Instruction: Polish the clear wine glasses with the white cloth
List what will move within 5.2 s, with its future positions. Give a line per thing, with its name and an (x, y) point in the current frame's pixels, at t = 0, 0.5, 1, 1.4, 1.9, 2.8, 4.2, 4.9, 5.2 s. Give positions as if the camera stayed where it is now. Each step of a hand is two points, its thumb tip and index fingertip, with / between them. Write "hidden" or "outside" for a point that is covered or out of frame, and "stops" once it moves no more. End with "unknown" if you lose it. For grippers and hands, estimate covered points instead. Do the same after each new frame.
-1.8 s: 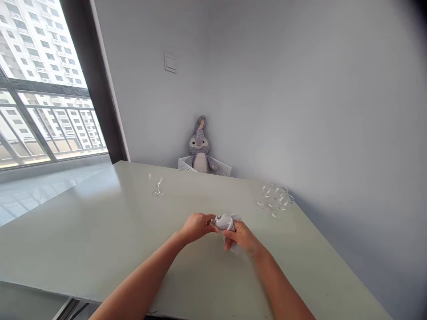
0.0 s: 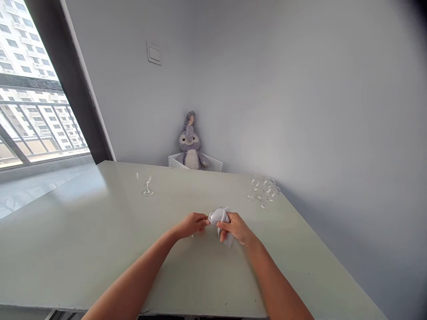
white cloth: (221, 222) (220, 222) (223, 210) (208, 206) (221, 212) (204, 241) (212, 221) (216, 216) (223, 208)
clear wine glass: (212, 220) (211, 221) (205, 215) (200, 214) (213, 215) (207, 215) (200, 208) (208, 211) (190, 199)
left hand: (210, 222)/(208, 228) (211, 227)/(201, 233) (203, 220)/(200, 228) (200, 221)/(198, 225) (212, 221)/(212, 208) (203, 210)/(208, 200) (206, 209)/(201, 198) (215, 220)/(212, 211) (198, 204)/(197, 203)
right hand: (218, 223)/(216, 222) (217, 233)/(213, 228) (228, 209)/(224, 215) (205, 227)/(200, 212) (229, 206)/(225, 209) (211, 226)/(208, 230) (212, 224)/(210, 220) (216, 220)/(214, 216) (227, 211)/(223, 216)

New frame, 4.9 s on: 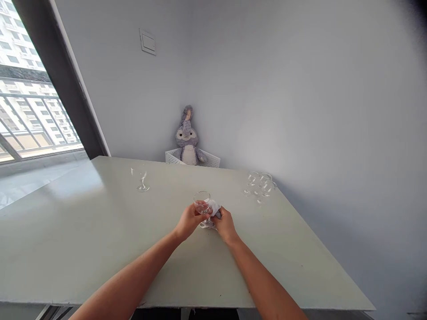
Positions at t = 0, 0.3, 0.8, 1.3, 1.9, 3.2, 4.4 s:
white cloth: (212, 212) (218, 204) (203, 226) (201, 232) (199, 238) (207, 248) (207, 248)
clear wine glass: (204, 206) (185, 194) (196, 200) (199, 214) (179, 196) (252, 188) (235, 201)
left hand: (210, 215)/(208, 206) (194, 200)/(192, 199) (202, 207)/(202, 208) (206, 213)/(203, 208) (192, 198)/(187, 195) (208, 220)/(210, 215) (214, 224)/(212, 201)
right hand: (211, 215)/(210, 211) (223, 206)/(219, 212) (207, 219)/(204, 218) unknown

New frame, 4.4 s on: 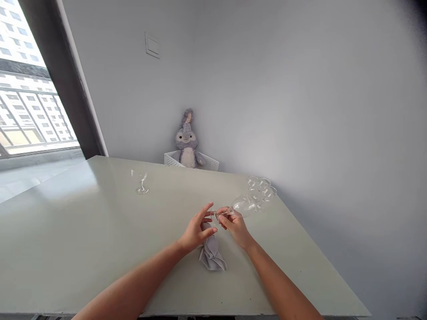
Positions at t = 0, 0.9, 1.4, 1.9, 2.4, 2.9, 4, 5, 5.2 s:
white cloth: (211, 254) (211, 254) (211, 254) (211, 254) (211, 254) (211, 254) (211, 254) (209, 238) (219, 238)
clear wine glass: (237, 206) (242, 219) (243, 222) (241, 221) (242, 223) (241, 213) (252, 190) stops
clear wine glass: (139, 180) (139, 180) (139, 180) (139, 180) (139, 180) (139, 180) (139, 180) (139, 180) (161, 177)
left hand: (216, 229)/(214, 205) (220, 237)/(219, 215) (220, 238)/(220, 217) (219, 239)/(220, 227) (219, 240)/(219, 229) (217, 234)/(218, 225) (205, 214)/(206, 212) (149, 179)/(135, 176) (166, 183)/(157, 179)
right hand: (221, 216)/(218, 214) (222, 225)/(220, 223) (222, 225)/(221, 223) (223, 224)/(222, 224) (222, 226)/(222, 226) (222, 218)/(222, 222) (249, 203)/(250, 203) (215, 213)/(215, 218) (220, 212)/(222, 211)

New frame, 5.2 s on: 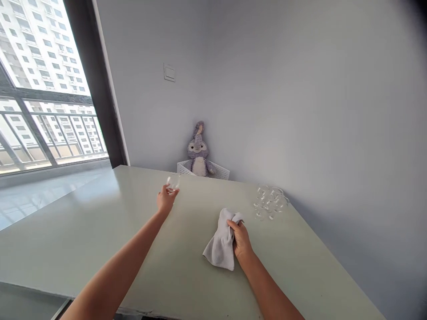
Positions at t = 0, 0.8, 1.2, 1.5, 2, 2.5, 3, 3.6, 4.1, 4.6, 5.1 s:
white cloth: (222, 241) (219, 230) (217, 238) (221, 240) (226, 245) (225, 249) (224, 248) (225, 244) (216, 239) (222, 232) (226, 230)
clear wine glass: (173, 184) (210, 216) (215, 224) (217, 228) (212, 240) (215, 231) (216, 229) (216, 228) (198, 239) (199, 226) (220, 233)
left hand: (177, 189)/(170, 186) (206, 222)/(207, 205) (208, 226)/(215, 214) (208, 226)/(219, 216) (213, 232)/(208, 245) (211, 234)/(213, 222) (209, 232)/(211, 219) (206, 234)/(207, 222) (195, 233)/(191, 246) (196, 227)/(189, 234) (209, 236)/(209, 228)
right hand: (228, 219)/(230, 219) (224, 227)/(220, 235) (215, 230)/(213, 231) (218, 225)/(214, 228) (223, 243)/(218, 245) (222, 232)/(216, 231) (221, 225)/(217, 227) (218, 228)/(213, 228) (210, 246)/(209, 250) (207, 248)/(203, 232) (227, 219)/(218, 222)

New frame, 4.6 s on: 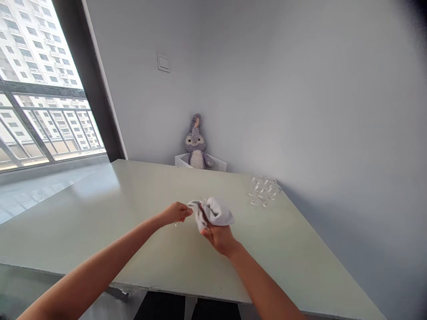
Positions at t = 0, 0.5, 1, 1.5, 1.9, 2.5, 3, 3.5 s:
white cloth: (212, 213) (216, 212) (220, 209) (208, 226) (224, 208) (228, 205) (207, 221) (218, 209)
clear wine glass: (193, 211) (213, 217) (224, 198) (208, 203) (209, 200) (203, 198) (200, 200) (198, 197)
left hand: (192, 214)/(185, 221) (204, 222)/(204, 215) (212, 211)/(217, 198) (212, 203)/(214, 198) (215, 204)/(209, 194) (205, 194)/(203, 189) (202, 197)/(204, 198) (208, 203)/(209, 202)
right hand: (203, 232)/(199, 218) (221, 206)/(213, 209) (217, 209)/(209, 206) (213, 216)/(212, 223) (215, 214)/(214, 218) (223, 209)/(221, 213) (210, 223)/(202, 223) (218, 208)/(216, 204)

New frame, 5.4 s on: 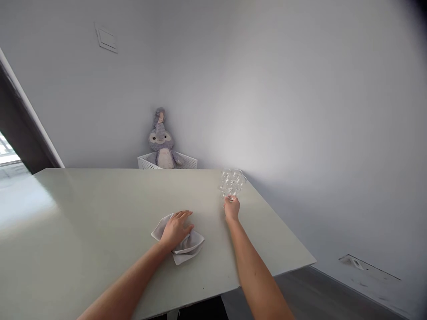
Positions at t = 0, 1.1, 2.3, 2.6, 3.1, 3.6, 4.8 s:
white cloth: (183, 242) (183, 242) (194, 245) (201, 235) (191, 197) (120, 190) (151, 258)
clear wine glass: (229, 185) (235, 191) stops
left hand: (192, 225)/(194, 213) (171, 209)/(178, 204) (192, 230)/(188, 225) (216, 248)/(209, 224) (200, 204)/(192, 191) (135, 190)/(122, 185) (153, 272)/(157, 246)
right hand: (228, 195)/(226, 194) (237, 201)/(236, 198) (218, 238)/(213, 237) (209, 213)/(204, 214) (212, 211)/(211, 211) (212, 211)/(212, 213) (213, 208)/(210, 209)

